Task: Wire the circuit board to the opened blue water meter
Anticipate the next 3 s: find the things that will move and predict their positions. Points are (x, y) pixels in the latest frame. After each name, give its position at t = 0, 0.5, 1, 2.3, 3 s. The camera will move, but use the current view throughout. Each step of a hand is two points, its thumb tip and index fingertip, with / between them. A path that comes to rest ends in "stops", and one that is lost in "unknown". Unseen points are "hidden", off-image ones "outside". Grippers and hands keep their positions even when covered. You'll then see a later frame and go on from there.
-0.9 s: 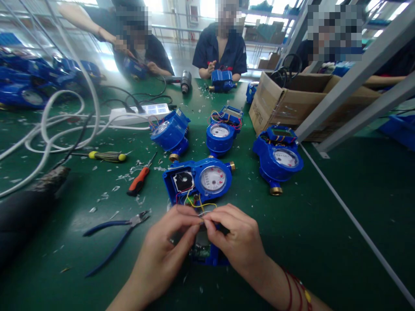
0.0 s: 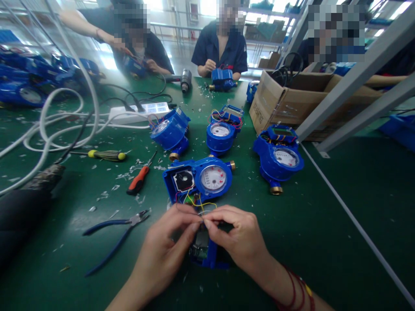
right hand: (207, 223)/(202, 222) (210, 222)/(205, 224) (225, 219)/(225, 217) (210, 221)/(210, 223) (208, 226)/(206, 225)

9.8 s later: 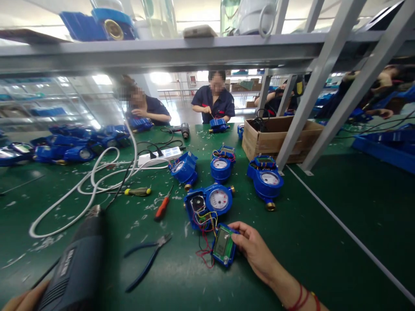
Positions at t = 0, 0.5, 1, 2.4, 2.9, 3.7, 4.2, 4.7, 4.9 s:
circuit board in blue housing with wires: (224, 245) (221, 246) (222, 238) (219, 239) stops
right hand: (230, 236)/(228, 230) (226, 242)/(224, 234) (226, 233)/(221, 222) (211, 226)/(206, 226) (211, 227)/(206, 228) (211, 228)/(207, 229) (209, 229)/(207, 234) (211, 228)/(207, 228) (209, 229)/(208, 230)

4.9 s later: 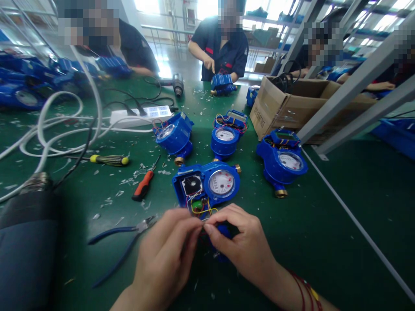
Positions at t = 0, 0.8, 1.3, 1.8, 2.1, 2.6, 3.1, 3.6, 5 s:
left hand: (193, 229)/(200, 225) (192, 230)/(201, 226) (193, 232)/(202, 231) (188, 232)/(198, 232) (190, 234)/(199, 234) (191, 238)/(198, 238) (191, 234)/(198, 234) (196, 238)/(200, 229) (175, 219)/(171, 219)
right hand: (209, 228)/(207, 228) (213, 226)/(206, 229) (209, 234)/(205, 232) (212, 232)/(209, 233) (213, 230)/(209, 236) (213, 230)/(209, 235) (209, 231)/(209, 233) (213, 226)/(209, 231) (218, 216)/(215, 218)

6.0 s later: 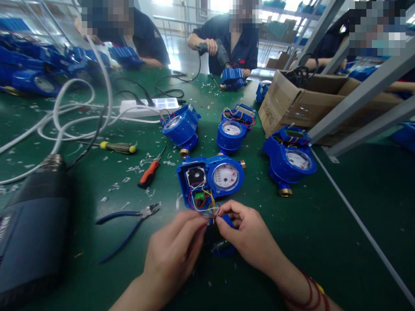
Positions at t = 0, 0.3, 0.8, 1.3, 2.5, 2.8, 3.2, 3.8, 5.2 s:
circuit board in blue housing with wires: (223, 237) (222, 239) (224, 238) (224, 237) (222, 236) (221, 237) (222, 237) (221, 235) (216, 231)
left hand: (199, 230)/(208, 224) (207, 228)/(211, 222) (211, 225)/(215, 225) (211, 222)/(213, 222) (204, 222)/(205, 223) (204, 221)/(205, 224) (206, 222)/(211, 225) (197, 218)/(197, 213) (190, 207)/(196, 213)
right hand: (220, 221)/(217, 219) (218, 220)/(215, 219) (217, 222)/(214, 220) (217, 220)/(215, 220) (216, 220)/(214, 218) (216, 220)/(214, 218) (216, 219)/(215, 217) (219, 216)/(218, 215) (218, 214)/(219, 207)

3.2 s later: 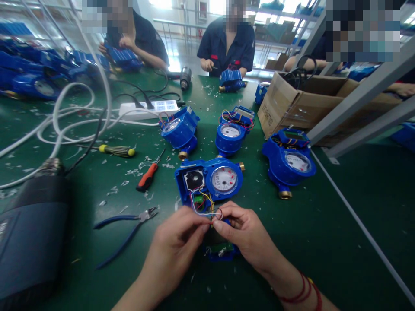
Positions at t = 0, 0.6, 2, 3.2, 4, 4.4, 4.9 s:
circuit board in blue housing with wires: (220, 242) (220, 240) (214, 237) (209, 234) (207, 236) (206, 237) (209, 239)
left hand: (205, 227)/(209, 230) (195, 223)/(195, 218) (189, 212)/(195, 217) (188, 219)/(184, 215) (183, 229)/(188, 231) (182, 224)/(187, 225) (182, 227)/(189, 225)
right hand: (215, 224)/(213, 221) (217, 221)/(216, 220) (217, 219)/(218, 211) (198, 223)/(197, 230) (199, 222)/(195, 223) (202, 221)/(194, 221) (208, 222)/(198, 222)

